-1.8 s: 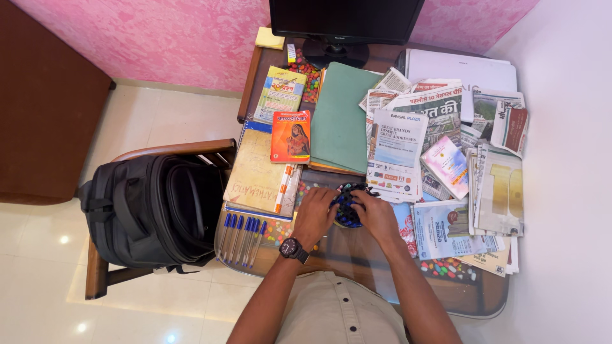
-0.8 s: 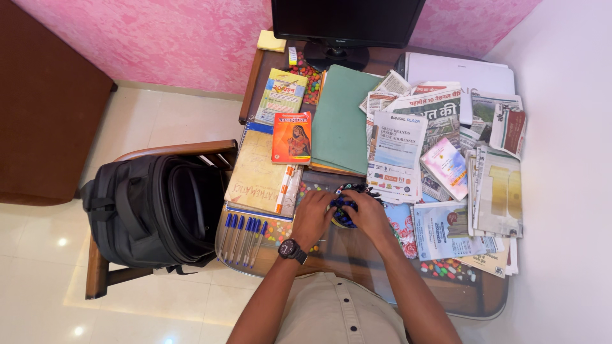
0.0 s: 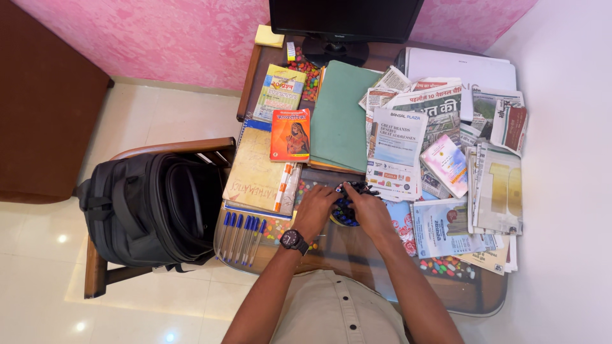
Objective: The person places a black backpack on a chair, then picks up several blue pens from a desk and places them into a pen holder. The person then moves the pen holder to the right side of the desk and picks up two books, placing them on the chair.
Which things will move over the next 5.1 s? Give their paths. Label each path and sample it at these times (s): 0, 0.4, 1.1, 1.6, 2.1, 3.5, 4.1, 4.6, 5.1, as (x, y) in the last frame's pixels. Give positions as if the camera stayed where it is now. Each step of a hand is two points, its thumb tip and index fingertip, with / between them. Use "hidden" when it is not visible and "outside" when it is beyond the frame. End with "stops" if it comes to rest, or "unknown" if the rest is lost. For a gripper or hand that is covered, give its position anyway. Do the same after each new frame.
blue-capped pen: (257, 241) (257, 241) (257, 241) (259, 233) (277, 244) (356, 201) hidden hidden hidden
blue-capped pen: (251, 240) (251, 240) (251, 240) (251, 240) (251, 240) (251, 240) (251, 244) (288, 245) (345, 248)
left hand: (335, 207)/(339, 197) (335, 208)/(340, 197) (324, 219)/(326, 200) (272, 244)/(267, 233) (278, 245)/(275, 241) (253, 249)/(243, 237) (257, 246)/(253, 247) (295, 240)/(294, 232) (336, 253)/(340, 248)
right hand: (355, 207)/(346, 185) (357, 208)/(349, 180) (356, 222)/(357, 199) (329, 251)/(328, 242) (327, 258)/(327, 249) (358, 207)/(356, 197) (357, 209)/(363, 199) (339, 248)/(339, 230) (355, 240)/(359, 222)

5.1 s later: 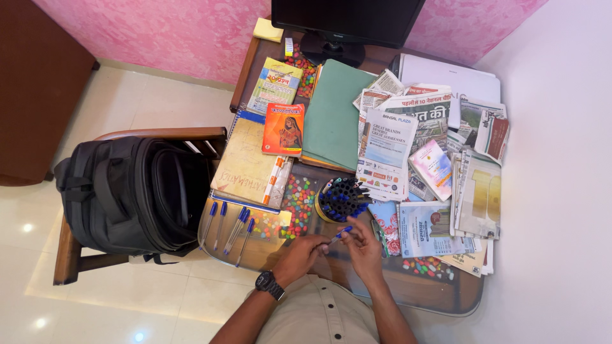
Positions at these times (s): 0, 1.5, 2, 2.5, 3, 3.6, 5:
blue-capped pen: (336, 238) (351, 195) hidden hidden hidden hidden hidden
blue-capped pen: (245, 240) (260, 230) (306, 200) (346, 182) (343, 176) hidden hidden
left hand: (324, 247)/(328, 242) (263, 240)/(261, 236) (309, 219)/(308, 212) (346, 206)/(346, 199) (331, 198)/(333, 191) (331, 196)/(331, 195) (243, 228)/(215, 217)
right hand: (343, 235)/(348, 218) (354, 204)/(356, 200) (353, 205)/(355, 199) (362, 199)/(365, 185) (365, 193)/(373, 185) (361, 191)/(367, 185) (351, 205)/(356, 200)

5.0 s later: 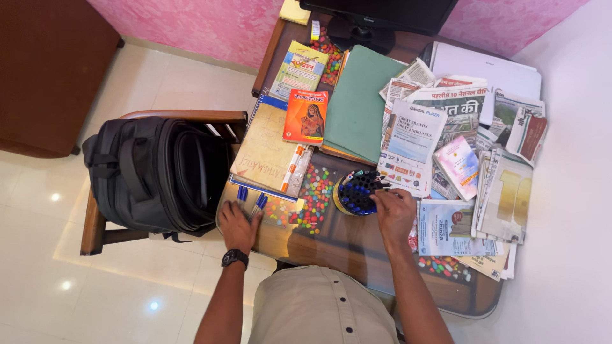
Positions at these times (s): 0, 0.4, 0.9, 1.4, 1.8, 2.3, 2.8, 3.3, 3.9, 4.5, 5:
bunch of blue-capped pens: (246, 207) (259, 208) (264, 221) (331, 242) (325, 225) (329, 218) (329, 206) (361, 199) (357, 178) (354, 184) (369, 189)
left hand: (261, 212)/(234, 200) (262, 219)/(253, 212) (262, 227)/(257, 227) (330, 254)/(334, 248) (329, 233)/(334, 230) (332, 225)/(338, 225) (333, 213)/(339, 213) (362, 208)/(366, 201) (362, 180)/(364, 174) (360, 194)/(361, 186) (369, 198)/(372, 188)
right hand: (371, 196)/(377, 192) (375, 204)/(383, 193) (337, 240)/(338, 237) (344, 237)/(346, 220) (400, 222)/(403, 215) (397, 197)/(404, 189) (366, 193)/(369, 186) (374, 202)/(378, 188) (383, 194)/(389, 185) (383, 195)/(390, 188) (378, 193)/(381, 173)

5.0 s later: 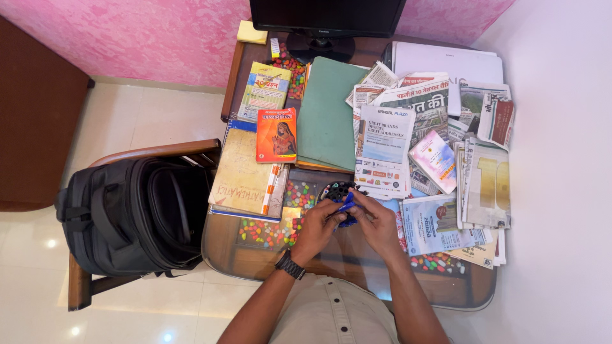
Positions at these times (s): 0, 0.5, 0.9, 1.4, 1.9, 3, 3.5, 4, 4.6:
bunch of blue-capped pens: (342, 206) (343, 208) (335, 198) (347, 211) (347, 214) (355, 214) (317, 200) (316, 207) (316, 205)
left hand: (344, 216)/(346, 205) (340, 215)/(343, 206) (330, 205)/(326, 207) (344, 220)/(343, 215) (341, 225)/(335, 222) (348, 221)/(347, 219) (320, 208)/(319, 204) (321, 217)/(320, 213) (321, 215)/(321, 210)
right hand: (352, 210)/(352, 189) (347, 213)/(349, 196) (376, 205)/(387, 183) (384, 210)/(394, 192) (387, 213)/(397, 195) (387, 214)/(399, 196) (367, 211)/(371, 198) (344, 215)/(341, 204) (349, 226)/(336, 214)

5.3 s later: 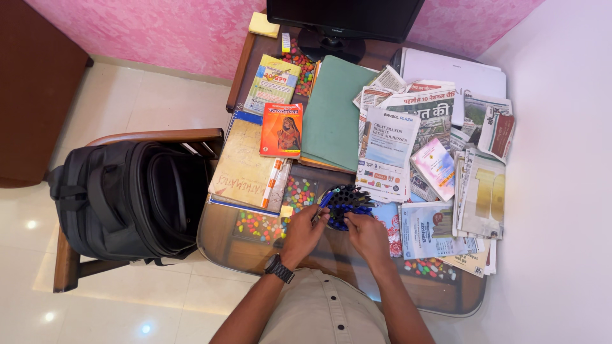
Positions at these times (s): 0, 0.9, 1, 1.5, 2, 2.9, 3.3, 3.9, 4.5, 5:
bunch of blue-capped pens: (322, 204) (353, 241) (360, 241) (398, 217) (380, 204) (352, 199) hidden hidden hidden hidden
left hand: (327, 215)/(325, 212) (350, 247)/(352, 243) (353, 251)/(355, 245) (335, 217)/(332, 216) (333, 221)/(330, 201) (337, 229)/(346, 206) (338, 221)/(339, 198) (336, 228)/(329, 198) (328, 230)/(313, 198) (341, 238)/(323, 188)
right hand: (347, 221)/(347, 215) (355, 244)/(359, 223) (363, 241)/(366, 225) (410, 226)/(415, 217) (391, 211)/(395, 200) (360, 205)/(355, 195) (351, 215)/(359, 192) (357, 231)/(383, 207) (360, 235)/(392, 211) (347, 237)/(389, 198)

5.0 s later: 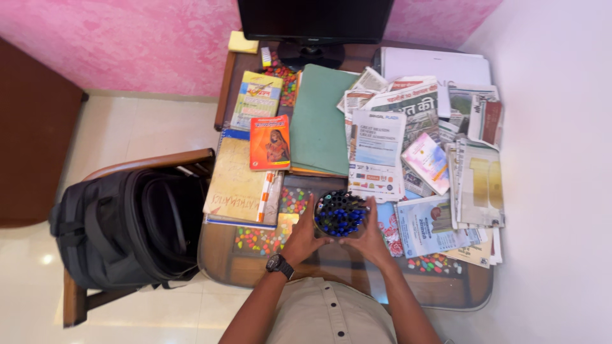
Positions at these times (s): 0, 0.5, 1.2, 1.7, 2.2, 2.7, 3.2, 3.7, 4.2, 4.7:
round pen holder full of pens: (339, 215) (339, 220) (335, 236) (330, 240) (306, 266) (284, 246) (287, 249) (327, 272) (393, 291) (433, 303)
left hand: (333, 242)/(310, 194) (328, 245)/(315, 198) (323, 260)/(313, 214) (318, 259)/(305, 223) (295, 254)/(282, 225) (276, 258)/(261, 229) (270, 277)/(260, 238) (309, 284)/(307, 243) (369, 303)/(368, 260) (409, 312)/(410, 283)
right hand: (340, 240)/(376, 196) (335, 244)/(365, 204) (332, 258)/(360, 220) (325, 261)/(348, 224) (292, 252)/(311, 215) (274, 263)/(302, 221) (272, 271)/(309, 226) (316, 287)/(354, 255) (374, 307)/(411, 282) (414, 317)/(446, 297)

